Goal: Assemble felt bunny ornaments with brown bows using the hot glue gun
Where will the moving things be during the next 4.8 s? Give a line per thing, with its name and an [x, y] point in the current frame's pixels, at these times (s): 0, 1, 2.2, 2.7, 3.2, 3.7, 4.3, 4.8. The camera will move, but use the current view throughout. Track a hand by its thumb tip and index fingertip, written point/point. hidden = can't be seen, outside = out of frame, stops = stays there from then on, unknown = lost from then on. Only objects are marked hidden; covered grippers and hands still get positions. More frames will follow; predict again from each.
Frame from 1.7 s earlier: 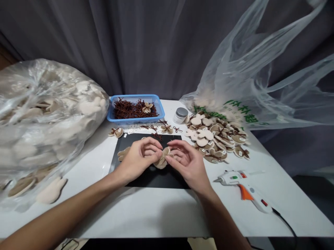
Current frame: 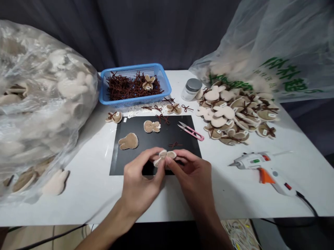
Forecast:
tan felt bunny: [164, 159] [167, 163] [170, 164] [168, 158] [170, 165] [167, 157] [172, 155] [171, 156]
left hand: [165, 159]/[164, 153] [168, 152]/[165, 166] [167, 153]/[167, 160] [171, 156]/[169, 166] [174, 158]/[171, 173] [166, 151]/[165, 158] [173, 161]/[172, 164] [172, 162]/[168, 156]
right hand: [165, 156]/[165, 156] [171, 154]/[168, 161] [171, 153]/[171, 159] [173, 154]/[174, 160] [172, 156]/[171, 161] [168, 157]/[171, 148] [173, 154]/[180, 148] [173, 157]/[174, 158]

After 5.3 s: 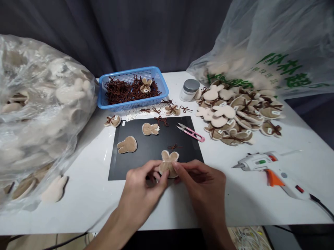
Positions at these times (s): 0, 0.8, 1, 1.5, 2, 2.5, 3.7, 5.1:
tan felt bunny: [169, 164] [163, 171] [163, 169] [162, 166] [164, 158] [162, 155] stops
white hot glue gun: [268, 166] [268, 166] [268, 166] [268, 166] [268, 166] [277, 176] [206, 158] [204, 158]
left hand: [169, 171]/[170, 168] [157, 193]/[166, 184] [154, 190]/[162, 180] [156, 181]/[163, 169] [161, 179]/[164, 160] [159, 177]/[170, 162] [163, 181]/[166, 161] [162, 179]/[166, 160]
right hand: [171, 163]/[172, 168] [174, 177]/[167, 174] [170, 175]/[164, 167] [173, 180]/[163, 166] [224, 165]/[227, 153] [260, 176]/[288, 186] [192, 165]/[208, 158] [193, 165]/[207, 158]

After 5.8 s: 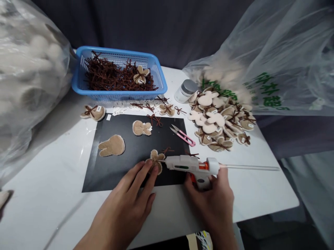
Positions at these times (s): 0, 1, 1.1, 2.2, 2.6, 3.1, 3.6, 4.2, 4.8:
white hot glue gun: [195, 167] [203, 170] [207, 167] [220, 166] [214, 170] [197, 169] stops
right hand: [188, 172]/[201, 168] [196, 171]/[212, 161] [197, 170]/[213, 160] [215, 166]/[225, 167] [205, 174]/[218, 177] [190, 174]/[202, 164] stops

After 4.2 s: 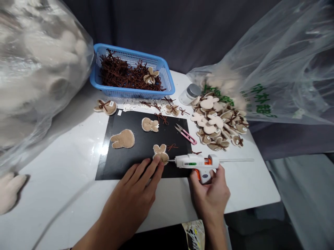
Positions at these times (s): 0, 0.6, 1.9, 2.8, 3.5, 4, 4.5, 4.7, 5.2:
white hot glue gun: [200, 165] [201, 165] [202, 167] [206, 178] [214, 169] [221, 162] stops
brown ribbon bow: [162, 119] [162, 119] [162, 119] [162, 119] [162, 119] [162, 119] [165, 119] [171, 128] [174, 150]
left hand: [151, 181]/[163, 162] [151, 181]/[163, 163] [151, 182]/[164, 162] [151, 181]/[164, 162] [150, 179]/[154, 165] [139, 176]/[152, 161] [140, 180]/[153, 162] [140, 179]/[153, 162] [141, 179]/[158, 166]
right hand: [193, 168]/[203, 162] [194, 169]/[204, 161] [196, 170]/[208, 168] [203, 173]/[215, 176] unknown

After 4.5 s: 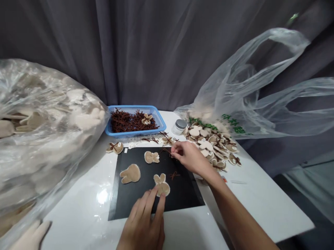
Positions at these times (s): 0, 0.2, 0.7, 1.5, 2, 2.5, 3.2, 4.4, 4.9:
brown ribbon bow: [167, 151] [172, 158] [181, 178] [174, 184] [170, 184] [171, 184] [168, 186] [167, 187] [158, 191]
left hand: [154, 215]/[163, 193] [153, 215]/[163, 194] [154, 212]/[168, 196] [162, 190]/[164, 193] [160, 191]/[162, 194] [163, 193]/[162, 189] [165, 200]/[163, 191] [164, 200]/[164, 190] [156, 197]/[157, 193]
right hand: [173, 154]/[171, 157] [179, 159]/[176, 163] [182, 179]/[181, 179] [175, 181]/[171, 185] [173, 181]/[170, 187] [177, 179]/[172, 181] [172, 184]/[168, 190] [176, 181]/[169, 189] [174, 149]/[172, 149]

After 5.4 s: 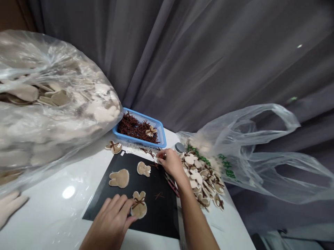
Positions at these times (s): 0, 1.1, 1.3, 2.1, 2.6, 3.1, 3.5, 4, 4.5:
small white label: hidden hidden [158, 160] [154, 215] [151, 216] stops
left hand: [133, 209]/[135, 206] [136, 209]/[137, 206] [137, 210]/[137, 205] [141, 214]/[141, 211] [142, 214]/[141, 210] [142, 214]/[141, 211] [142, 213]/[141, 210] [144, 216]/[141, 211] [145, 215]/[141, 212]
right hand: [160, 159]/[156, 158] [158, 160]/[157, 162] [161, 159]/[159, 160] [156, 212]/[159, 207] [152, 215]/[157, 211] [150, 214]/[157, 212] [150, 212]/[157, 211] [158, 214]/[158, 214] [147, 245]/[155, 215]

